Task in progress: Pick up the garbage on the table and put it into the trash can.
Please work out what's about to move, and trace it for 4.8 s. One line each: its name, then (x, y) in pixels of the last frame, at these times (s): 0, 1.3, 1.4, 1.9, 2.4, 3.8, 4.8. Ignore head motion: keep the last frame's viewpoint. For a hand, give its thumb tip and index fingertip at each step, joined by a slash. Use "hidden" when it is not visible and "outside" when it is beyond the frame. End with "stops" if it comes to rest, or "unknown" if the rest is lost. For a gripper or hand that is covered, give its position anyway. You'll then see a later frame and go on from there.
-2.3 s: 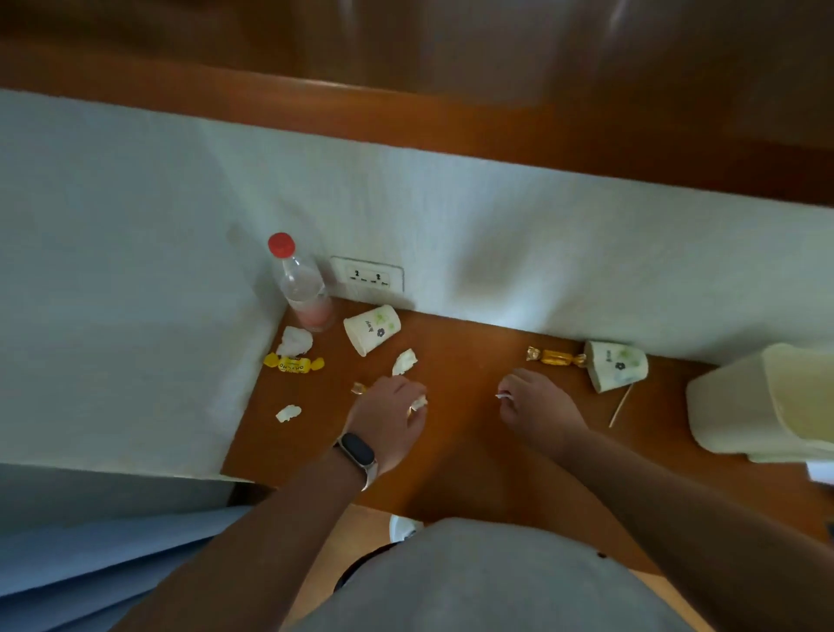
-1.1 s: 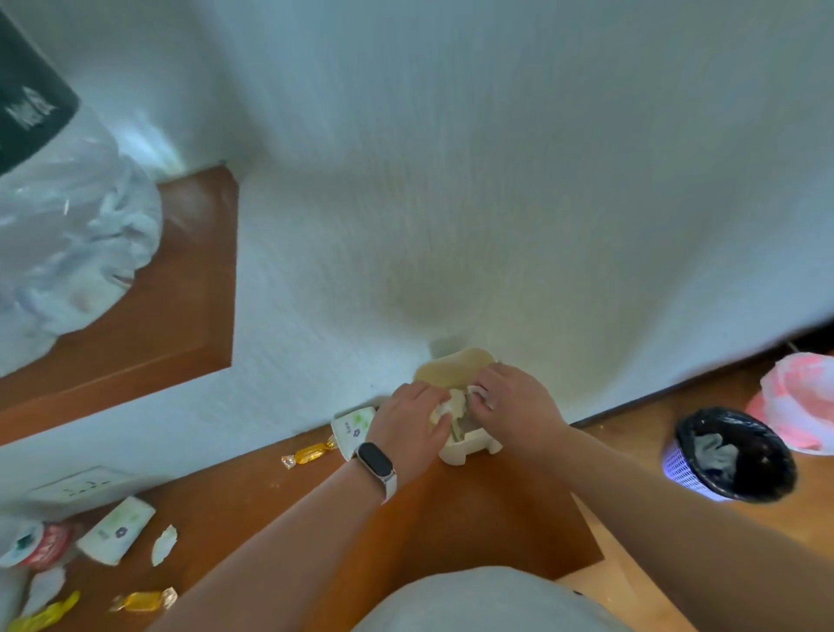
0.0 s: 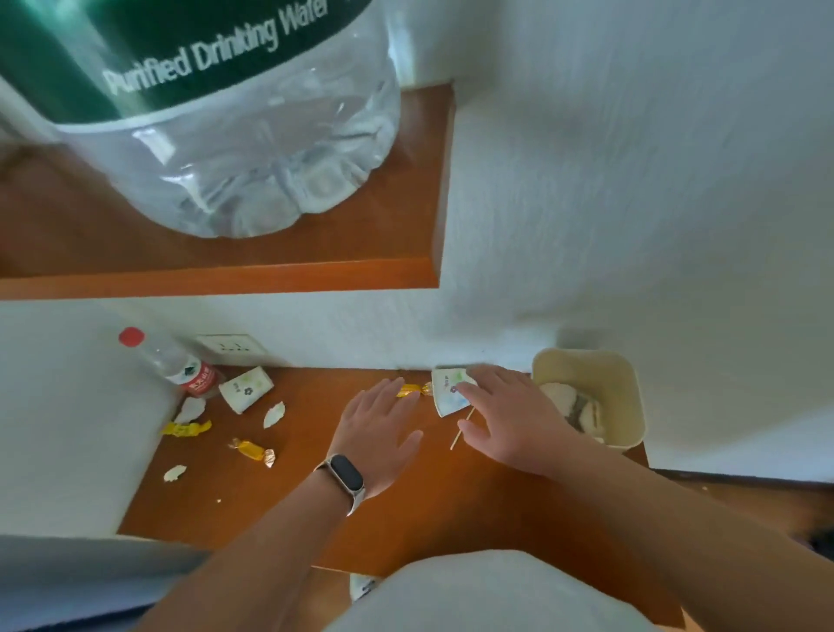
white paper scrap: (175, 473) hidden hidden (187, 481) (256, 442) hidden hidden
gold candy wrapper: (252, 451) (252, 451) (252, 451) (260, 456) (313, 427) (575, 396) hidden
left hand: (421, 424)/(419, 386) (172, 492)/(183, 469) (172, 497)/(184, 476) (180, 487)/(190, 470) (250, 440)/(263, 428) (554, 395)/(557, 385) (291, 431)/(297, 410)
right hand: (463, 425)/(465, 395) (236, 471)/(239, 448) (240, 475)/(241, 452) (253, 468)/(253, 459) (302, 442)/(303, 429) (589, 399)/(584, 386) (353, 435)/(360, 416)

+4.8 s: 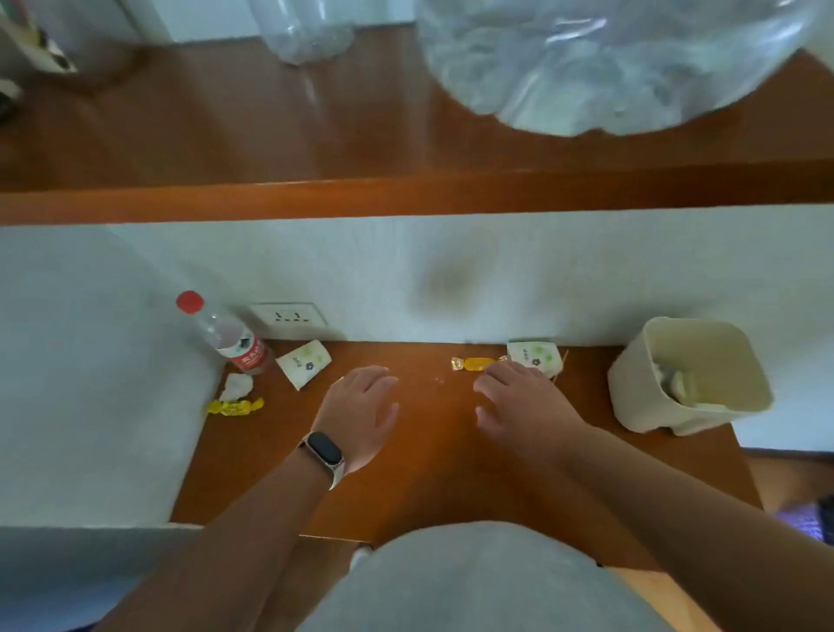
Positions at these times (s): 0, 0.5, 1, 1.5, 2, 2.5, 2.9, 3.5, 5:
yellow candy wrapper: (235, 408) (235, 408) (235, 408) (252, 432) (250, 412) (297, 394) (439, 450) outside (694, 343)
white paper scrap: (337, 391) (337, 391) (337, 391) (338, 418) (331, 415) (389, 424) (554, 492) outside (733, 339)
left hand: (396, 404)/(395, 381) (216, 431)/(218, 405) (228, 415)/(223, 385) (241, 432)/(243, 416) (247, 416)/(247, 412) (296, 399)/(296, 399) (442, 459)/(442, 446) outside/(833, 616) (703, 344)/(685, 332)
right hand: (477, 405)/(473, 386) (308, 436)/(311, 411) (303, 404)/(308, 375) (333, 420)/(330, 403) (318, 419)/(320, 403) (369, 428)/(380, 418) (535, 500)/(540, 480) outside (742, 340)/(736, 334)

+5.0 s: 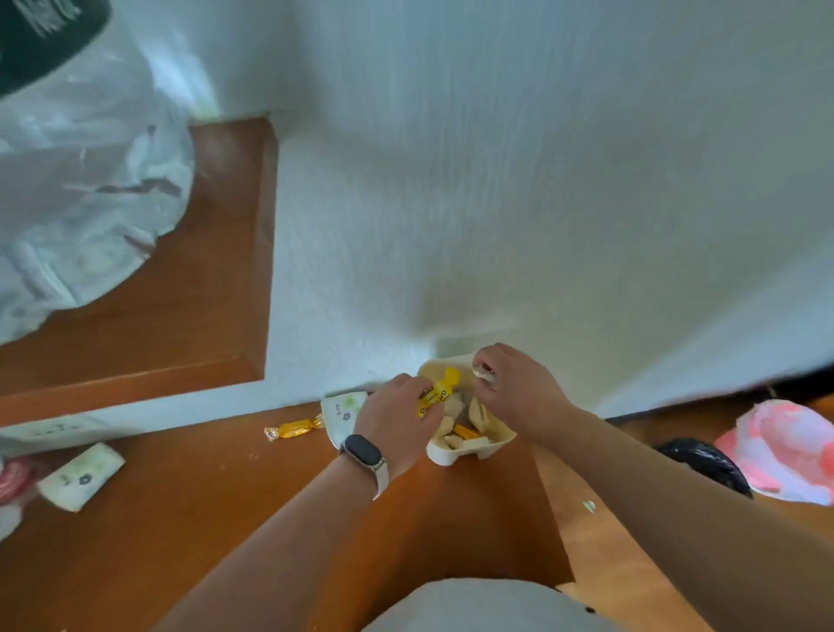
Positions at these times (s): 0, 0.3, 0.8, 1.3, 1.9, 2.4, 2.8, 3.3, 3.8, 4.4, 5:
yellow candy wrapper: (437, 392) (450, 388) (460, 428) stops
crumpled white tissue: (8, 520) (8, 520) (8, 520) (8, 520) (8, 520) (8, 520) (8, 520) (8, 520) (8, 520) (3, 517) (33, 538)
white paper cup: (81, 476) (81, 476) (81, 476) (81, 476) (81, 476) (81, 476) (81, 476) (81, 476) (81, 476) (68, 482) (72, 513)
left hand: (441, 394)/(434, 380) (455, 389)/(444, 379) (446, 415)/(422, 385) (358, 521)/(317, 488) outside outside outside outside outside outside outside/(11, 536)
right hand: (481, 378)/(478, 373) (481, 372)/(474, 363) (469, 388)/(458, 377) (399, 489)/(380, 457) outside outside outside outside (9, 543)/(15, 498) (57, 511)/(33, 474) (49, 541)/(41, 501)

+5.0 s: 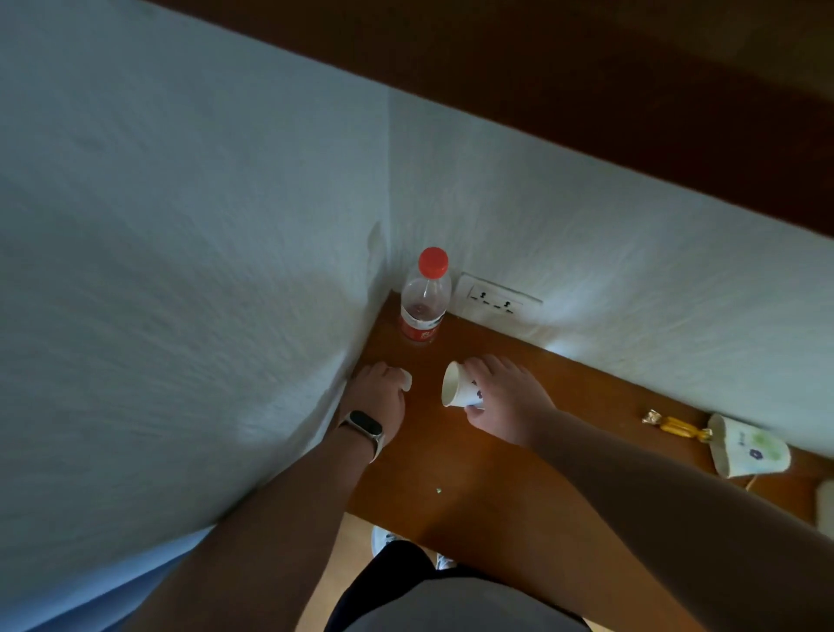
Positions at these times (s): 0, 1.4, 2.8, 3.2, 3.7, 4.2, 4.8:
crumpled white tissue: (404, 379) (710, 515) outside outside hidden hidden hidden
white paper cup: (464, 386) (792, 582) outside outside outside outside outside
left hand: (400, 383)/(408, 373) (728, 536)/(728, 520) outside outside outside outside (750, 492)/(744, 446)
right hand: (468, 409)/(464, 366) outside outside outside outside outside outside/(821, 526)

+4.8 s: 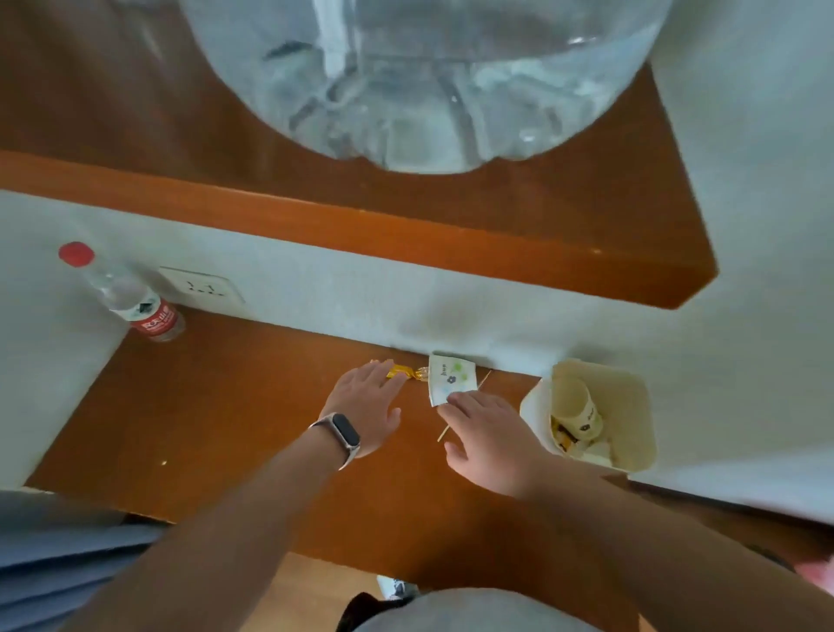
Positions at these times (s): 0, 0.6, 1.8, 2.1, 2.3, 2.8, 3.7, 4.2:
gold candy wrapper: (401, 373) (408, 370) (459, 374) (557, 381) (605, 406) (597, 434) hidden hidden
thin wooden stick: (464, 405) (472, 397) (511, 383) hidden hidden hidden hidden hidden
left hand: (403, 404)/(405, 367) (390, 390)/(400, 371) (445, 382)/(448, 369) (542, 388)/(545, 381) (600, 411)/(595, 396) (599, 427)/(584, 421) (424, 416)/(417, 377) (332, 430)/(321, 396)
right hand: (446, 444)/(443, 417) (453, 440)/(443, 434) (502, 379)/(505, 376) (668, 370)/(677, 364) (698, 407)/(709, 405) (667, 424)/(680, 429) (487, 411)/(485, 381) (447, 405)/(443, 369)

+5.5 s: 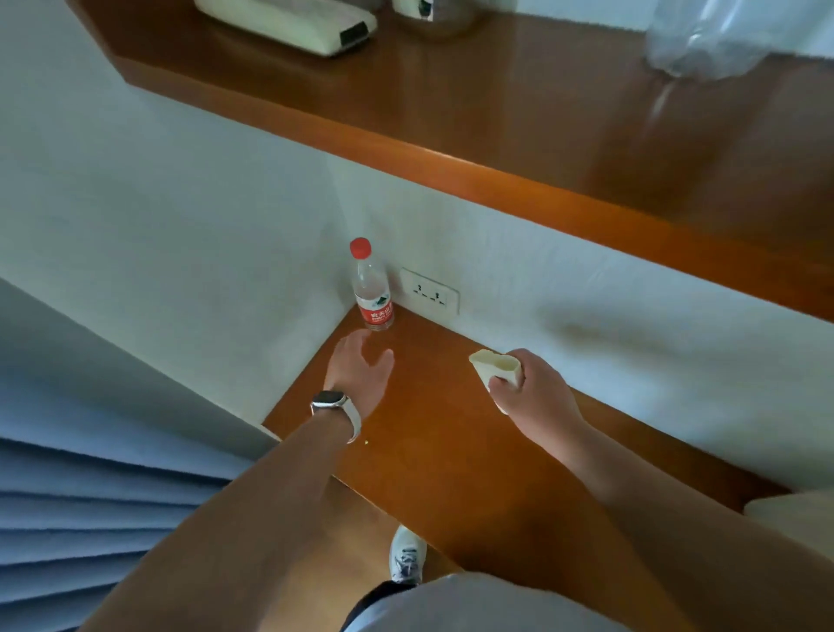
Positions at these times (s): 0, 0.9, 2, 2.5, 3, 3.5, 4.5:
white paper cup: (498, 373) (476, 339) outside outside outside outside outside
red-capped plastic bottle: (371, 287) (381, 274) (735, 409) outside outside outside outside
left hand: (391, 349)/(368, 327) (393, 291)/(375, 276) (800, 460)/(751, 394) outside outside outside outside
right hand: (490, 376)/(498, 362) (468, 339)/(477, 331) outside outside outside outside outside

